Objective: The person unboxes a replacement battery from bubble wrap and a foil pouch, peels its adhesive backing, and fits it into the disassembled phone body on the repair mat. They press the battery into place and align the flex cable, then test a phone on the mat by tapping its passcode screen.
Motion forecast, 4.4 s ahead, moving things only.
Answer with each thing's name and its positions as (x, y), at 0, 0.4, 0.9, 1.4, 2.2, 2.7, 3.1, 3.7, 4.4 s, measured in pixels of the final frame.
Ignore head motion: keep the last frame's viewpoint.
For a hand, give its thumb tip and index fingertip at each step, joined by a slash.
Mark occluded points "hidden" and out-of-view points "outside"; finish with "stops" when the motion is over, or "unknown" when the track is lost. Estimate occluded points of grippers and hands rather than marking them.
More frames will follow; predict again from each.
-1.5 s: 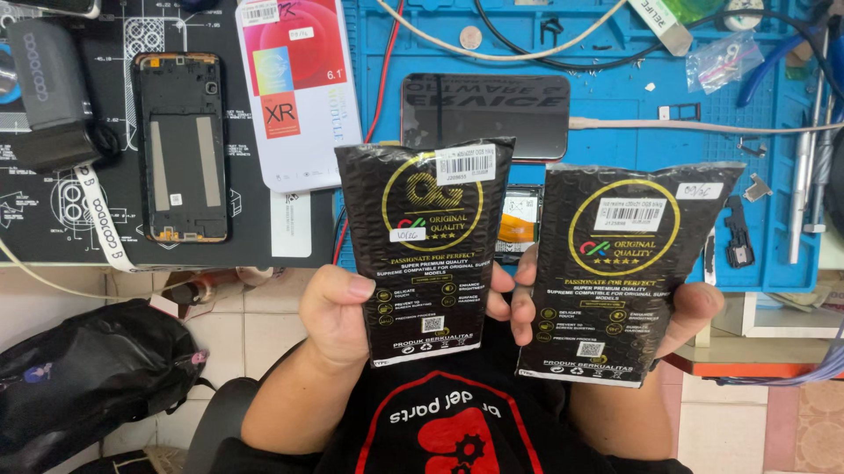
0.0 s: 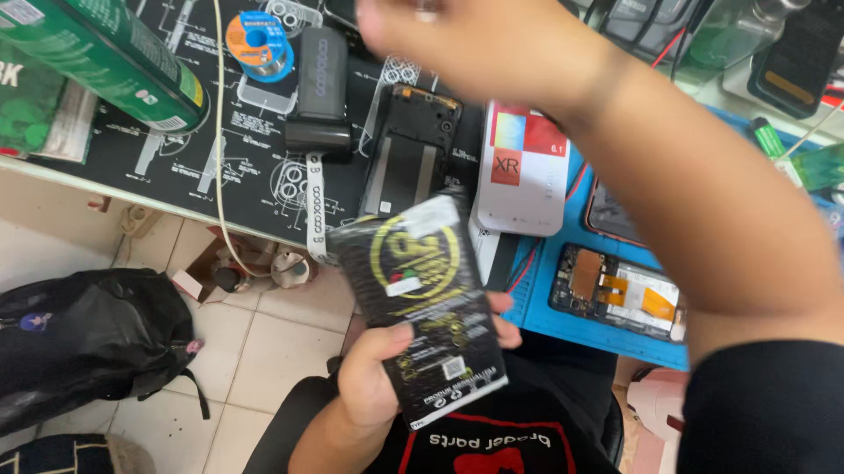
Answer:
black bubble-wrap pouch with gold logo: (419, 309) (585, 364) (587, 406) (594, 445) outside outside outside outside outside
left hand: (402, 329)/(479, 283) (561, 372)/(585, 349) (589, 453)/(573, 353) outside/(596, 376) outside/(647, 421) outside/(657, 462) outside outside outside

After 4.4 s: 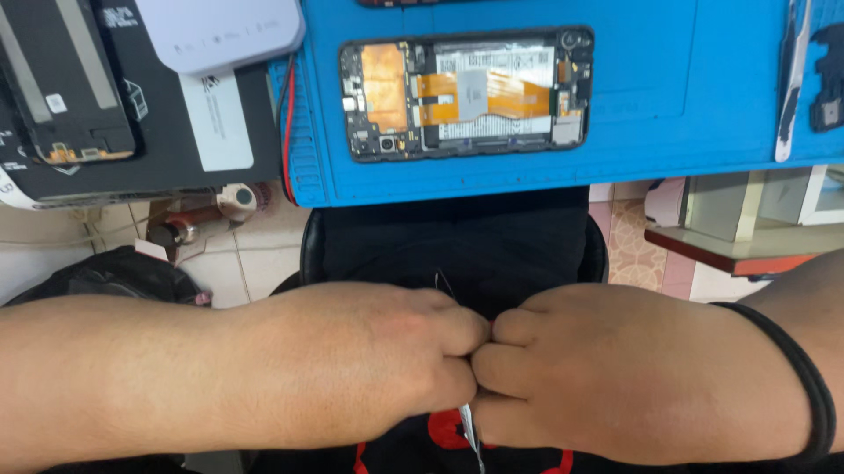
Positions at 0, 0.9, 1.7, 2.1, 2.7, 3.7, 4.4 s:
black bubble-wrap pouch with gold logo: (468, 421) (468, 372) (473, 296) (487, 266) (528, 262) (490, 283) (519, 362)
left hand: (414, 401)/(431, 409) (431, 381)/(429, 372) (456, 315)/(463, 267) (486, 294)/(473, 267) (523, 298)/(515, 264) (506, 310)/(506, 258) (473, 374)/(505, 367)
right hand: (539, 429)/(500, 416) (522, 382)/(487, 369) (523, 315)/(503, 301) (568, 272)/(593, 235) (538, 260)/(620, 212) (525, 290)/(565, 235) (551, 362)/(519, 330)

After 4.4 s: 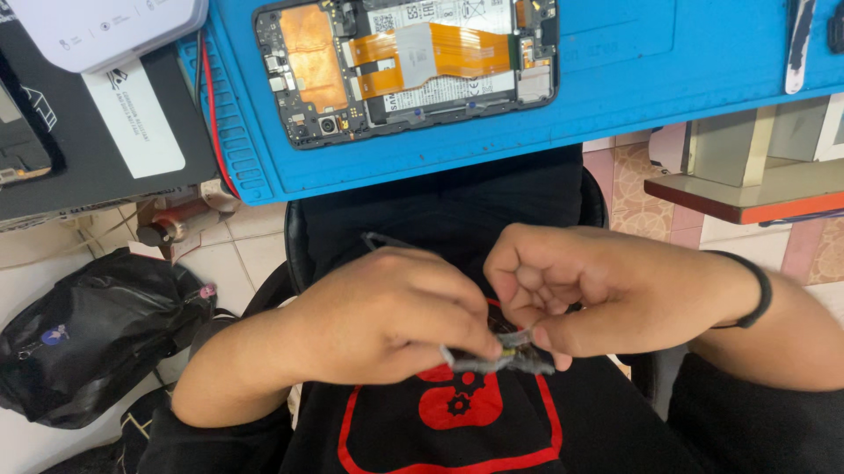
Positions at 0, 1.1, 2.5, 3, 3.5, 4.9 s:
black bubble-wrap pouch with gold logo: (501, 350) (460, 306) (283, 264) outside outside outside
replacement phone screen with green backing and orange flex cable: hidden hidden (540, 195) (576, 118) (546, 135) (558, 321)
left hand: (458, 362)/(491, 353) (453, 342)/(424, 249) (350, 312)/(279, 123) outside (359, 168)/(368, 68) (434, 315)/(419, 191)
right hand: (543, 339)/(507, 309) (472, 350)/(470, 305) (691, 178)/(650, 155) (774, 105)/(710, 30) (725, 126)/(679, 75) (706, 410)/(534, 247)

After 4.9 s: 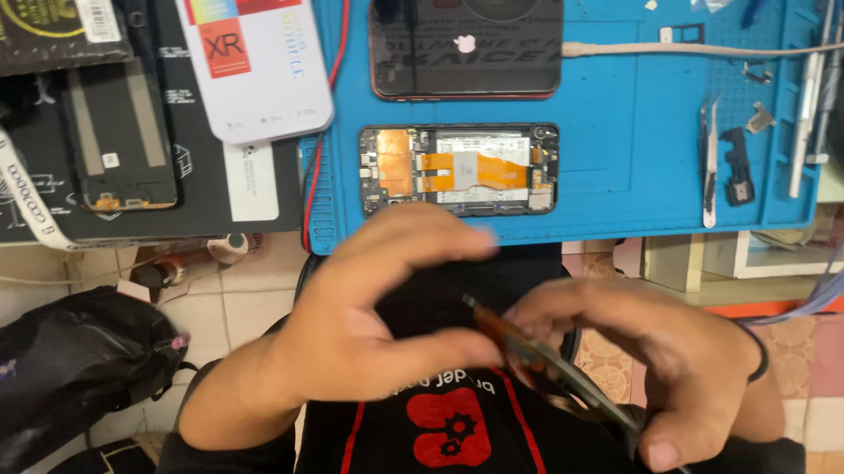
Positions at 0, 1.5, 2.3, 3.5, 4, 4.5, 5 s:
replacement phone screen with green backing and orange flex cable: (554, 375) (580, 188) (620, 166) (585, 175) (561, 181) (614, 175) (574, 174)
left hand: (469, 351)/(474, 258) (348, 188)/(356, 154) (379, 202)/(362, 92) (382, 242)/(360, 102) (404, 234)/(391, 139) (460, 225)/(494, 134) (479, 202)/(518, 74)
right hand: (665, 443)/(533, 318) (603, 241)/(556, 134) (486, 219)/(413, 113) (470, 224)/(446, 194) (560, 246)/(540, 121) (594, 245)/(579, 114) (572, 237)/(548, 103)

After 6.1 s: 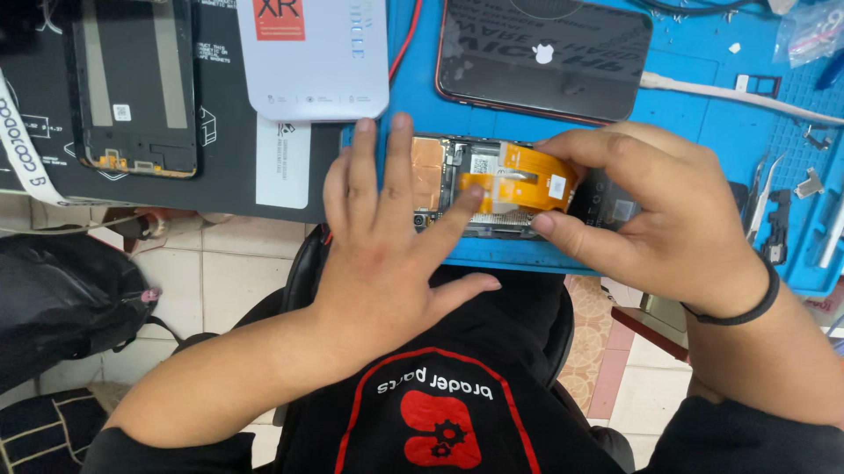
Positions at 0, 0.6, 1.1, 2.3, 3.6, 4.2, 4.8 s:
replacement phone screen with green backing and orange flex cable: (609, 204) (678, 206) (669, 194) (638, 177) stops
left hand: (489, 284)/(475, 189) (499, 287)/(487, 204) (503, 282)/(488, 204) (495, 279)/(486, 215) (494, 280)/(480, 228) stops
right hand: (537, 222)/(552, 148) (506, 210)/(468, 173) (507, 225)/(480, 190) (510, 225)/(469, 195) (502, 238)/(457, 197) (499, 230)/(456, 194) (507, 237)/(461, 193)

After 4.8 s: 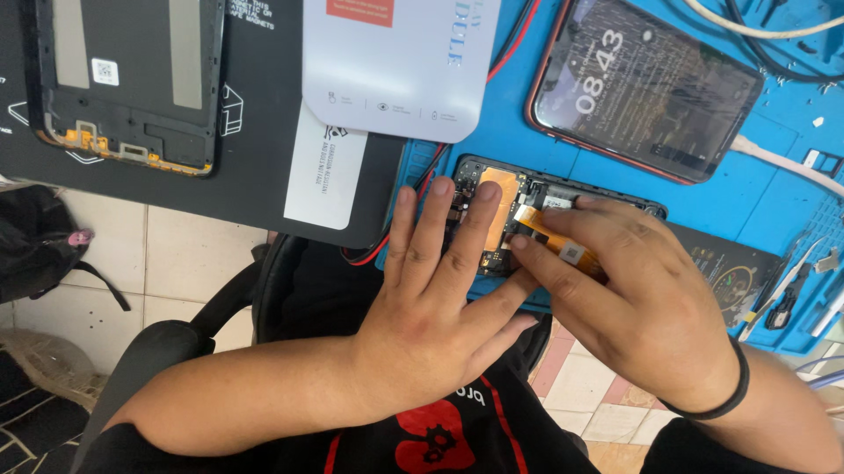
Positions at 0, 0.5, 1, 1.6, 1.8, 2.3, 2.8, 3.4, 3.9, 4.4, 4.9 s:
right hand: (553, 289)/(520, 242) (551, 291)/(515, 241) (554, 288)/(529, 246) (551, 288)/(519, 242) (553, 288)/(519, 241) (554, 286)/(515, 239) (550, 288)/(515, 239) (547, 285)/(514, 238) (540, 284)/(519, 241) (541, 286)/(520, 247) (532, 280)/(530, 244)

